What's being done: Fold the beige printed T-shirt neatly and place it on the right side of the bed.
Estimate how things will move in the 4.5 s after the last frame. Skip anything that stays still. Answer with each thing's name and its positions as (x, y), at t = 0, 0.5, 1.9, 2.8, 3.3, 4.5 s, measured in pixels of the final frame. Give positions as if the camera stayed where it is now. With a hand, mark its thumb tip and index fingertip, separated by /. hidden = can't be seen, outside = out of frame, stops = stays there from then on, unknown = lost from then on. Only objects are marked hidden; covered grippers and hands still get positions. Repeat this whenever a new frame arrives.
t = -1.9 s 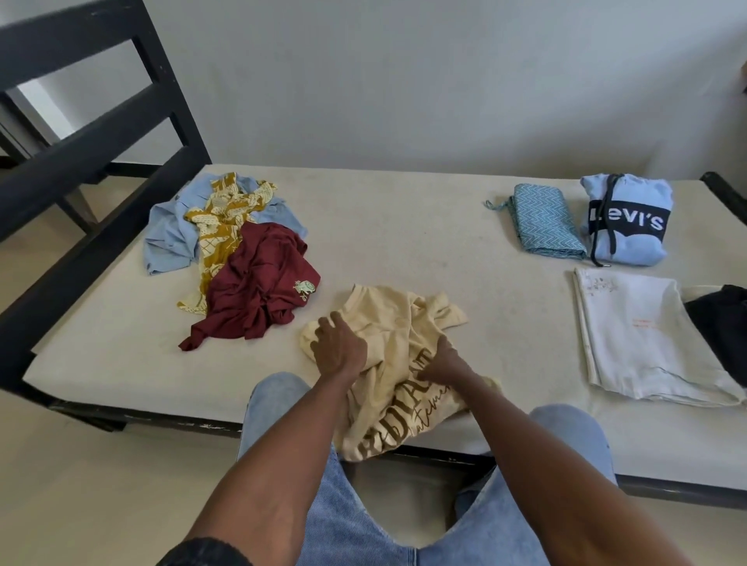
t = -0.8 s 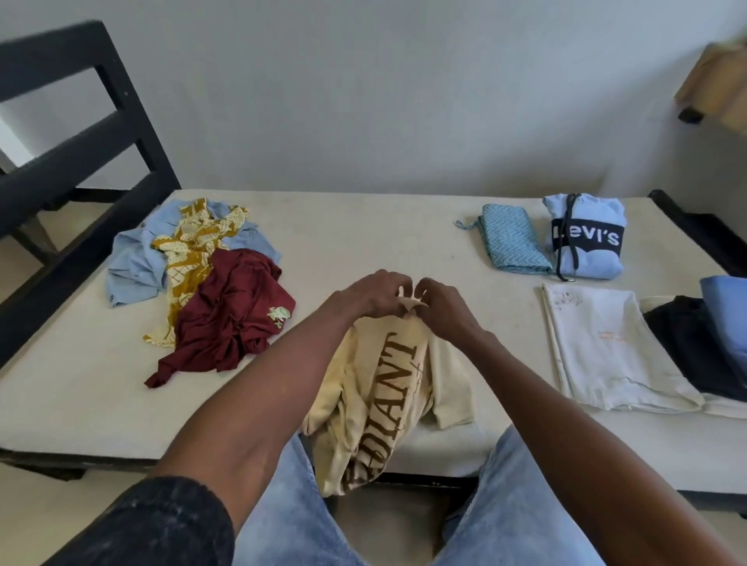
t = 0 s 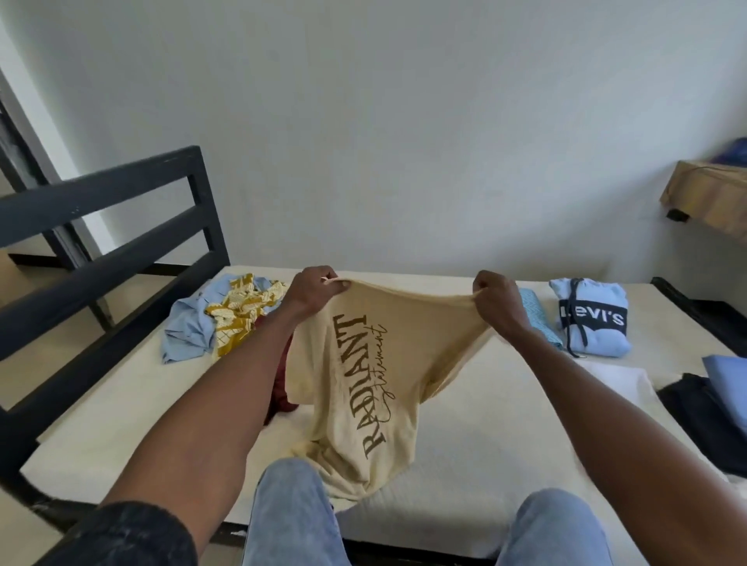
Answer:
beige printed T-shirt: (373, 368) (402, 407) (411, 396) (401, 394) (401, 394) (407, 386)
burgundy T-shirt: (280, 385) (280, 385) (280, 385) (280, 385) (262, 358) (223, 366)
left hand: (351, 285)/(333, 292) (354, 355)/(340, 356) (336, 472)/(331, 470) (301, 374)/(299, 367) (264, 376)/(259, 365) (324, 310)/(318, 308)
right hand: (491, 300)/(479, 298) (506, 380)/(508, 371) (524, 466)/(530, 471) (391, 412)/(388, 408) (341, 410)/(334, 384) (470, 327)/(471, 327)

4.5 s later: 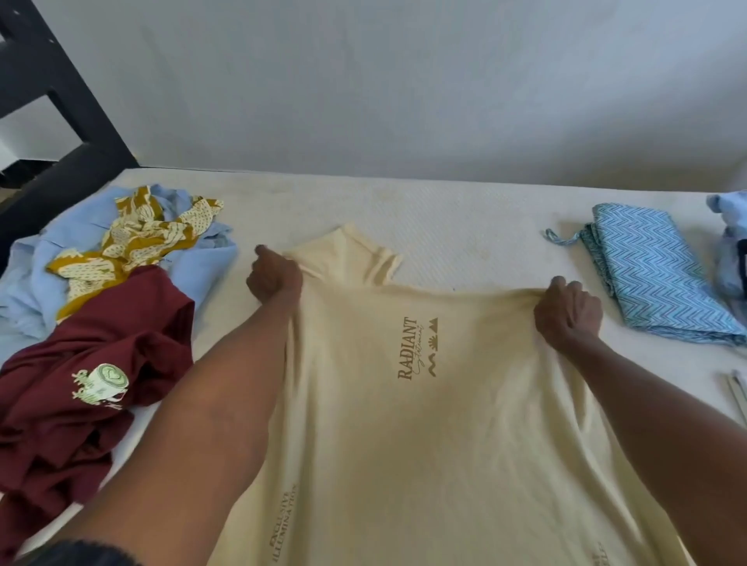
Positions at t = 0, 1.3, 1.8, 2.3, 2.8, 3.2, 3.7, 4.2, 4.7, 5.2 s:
beige printed T-shirt: (438, 432) (426, 454) (424, 453) (443, 494) (451, 504) (445, 522) (447, 540) (441, 517) (462, 477) (442, 394)
left hand: (277, 262)/(266, 256) (494, 410)/(499, 344) (490, 411)/(493, 347) outside outside outside outside outside outside (338, 399)/(356, 385)
right hand: (561, 298)/(560, 296) (631, 343)/(637, 337) (674, 382)/(704, 361) outside outside outside outside outside outside (676, 471)/(673, 455)

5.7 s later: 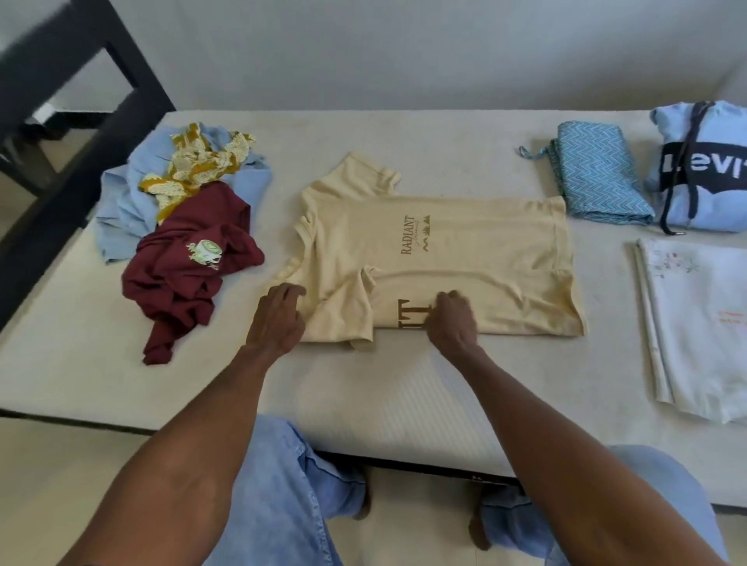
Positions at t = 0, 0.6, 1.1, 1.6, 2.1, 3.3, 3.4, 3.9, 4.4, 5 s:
left hand: (287, 321)/(299, 297) (255, 246)/(255, 255) (265, 280)/(263, 279) (267, 292)/(257, 298) (264, 296)/(256, 281) (370, 269)/(357, 247) (359, 264)/(346, 241) (328, 236)/(327, 224) (302, 223)/(308, 228) (290, 287)/(287, 281)
right hand: (439, 312)/(437, 313) (353, 228)/(354, 229) (393, 277)/(397, 268) (372, 258)/(385, 259) (374, 262)/(369, 245) (541, 294)/(567, 281) (509, 284)/(521, 256) (366, 254)/(384, 245) (366, 250)/(361, 246) (403, 282)/(401, 285)

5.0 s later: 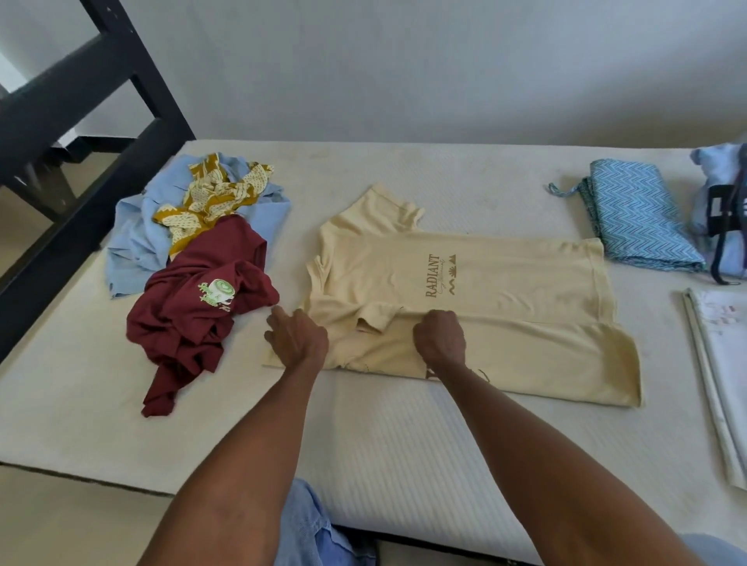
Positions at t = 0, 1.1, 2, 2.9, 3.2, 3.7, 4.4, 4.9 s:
beige printed T-shirt: (455, 309) (465, 312) (456, 331) (453, 333) (454, 335) (450, 339) (459, 338) (459, 338)
left hand: (306, 332)/(302, 324) (400, 246)/(403, 248) (347, 286)/(357, 284) (300, 332)/(299, 329) (314, 339)/(307, 344) (295, 312)/(298, 311) (380, 320)/(363, 296) (546, 366)/(516, 330)
right hand: (429, 330)/(426, 332) (612, 282)/(606, 271) (471, 287)/(463, 289) (353, 329)/(345, 321) (393, 340)/(395, 344) (383, 318)/(382, 325) (468, 342)/(480, 325) (653, 376)/(662, 370)

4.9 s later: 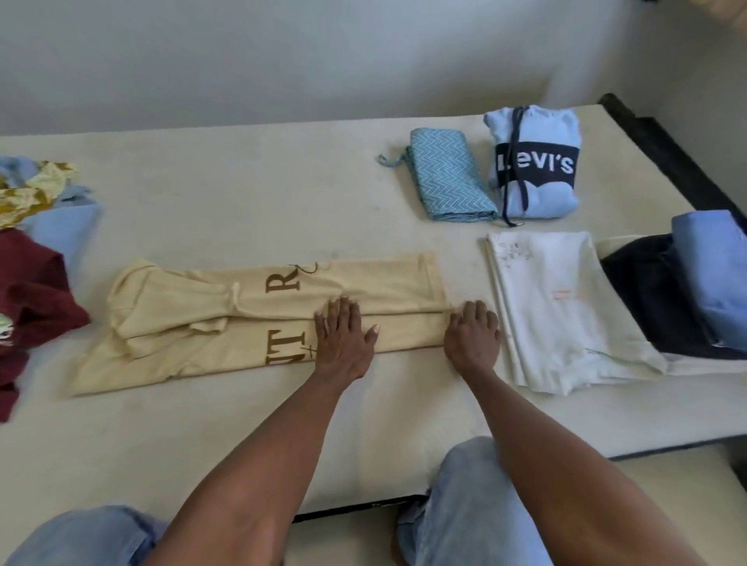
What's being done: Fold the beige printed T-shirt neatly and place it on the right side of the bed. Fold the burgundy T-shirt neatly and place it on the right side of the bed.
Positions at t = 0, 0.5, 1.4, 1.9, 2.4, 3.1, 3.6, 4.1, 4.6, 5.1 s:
beige printed T-shirt: (280, 317) (284, 315) (188, 310) (193, 327) (210, 323) (319, 248) (531, 263) (577, 296) (562, 305) (562, 305)
left hand: (375, 325)/(350, 298) (458, 336)/(430, 299) (112, 302)/(135, 277) (80, 365)/(94, 368) (124, 360)/(107, 376) (225, 239)/(227, 217) (536, 191)/(534, 189) (578, 350)/(580, 348) (501, 357)/(507, 328) (103, 364)/(115, 343)
right hand: (458, 313)/(469, 306) (416, 265)/(434, 252) (124, 191)/(147, 226) (155, 294)/(152, 297) (124, 304)/(152, 280) (361, 193)/(372, 177) (686, 208)/(661, 198) (738, 323)/(716, 317) (615, 333)/(600, 316) (271, 322)/(258, 308)

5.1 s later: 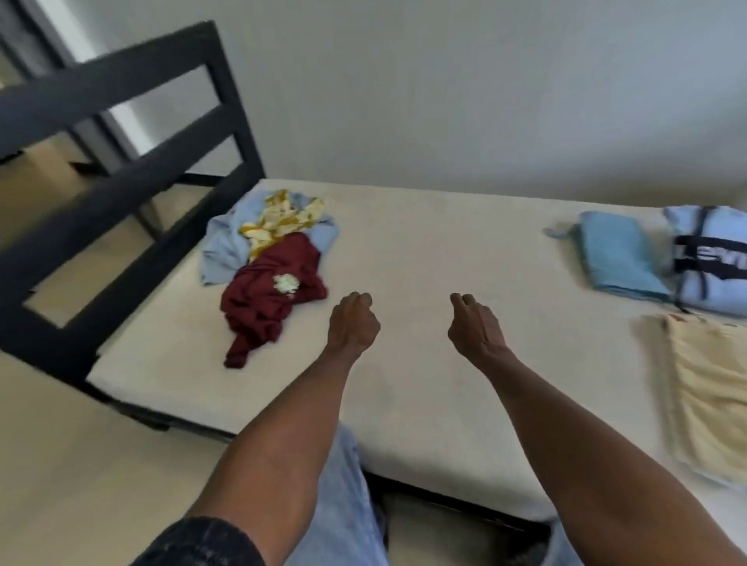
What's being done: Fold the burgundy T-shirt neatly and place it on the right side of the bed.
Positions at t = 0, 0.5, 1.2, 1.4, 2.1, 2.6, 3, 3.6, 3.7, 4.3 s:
burgundy T-shirt: (271, 292) (271, 292) (423, 371) (450, 387) (489, 403) (489, 400) (485, 399) (483, 438) (482, 438) (478, 444)
light blue long-sleeved shirt: (239, 233) (239, 233) (239, 233) (239, 233) (239, 233) (291, 253) (272, 265) (277, 274) stops
left hand: (363, 317)/(368, 308) (280, 308)/(277, 306) (441, 399)/(439, 390) (425, 407)/(414, 366) (393, 380)/(396, 370) (375, 335)/(375, 324) (323, 328)/(315, 315) (406, 385)/(410, 385) (411, 385)/(414, 387) (479, 426)/(455, 411)
right hand: (470, 321)/(460, 310) (369, 329)/(363, 323) (483, 410)/(490, 413) (560, 408)/(571, 405) (479, 423)/(480, 381) (462, 394)/(472, 355) (472, 394)/(476, 376) (526, 451)/(517, 452) (545, 431)/(541, 415) (521, 443)/(522, 452)

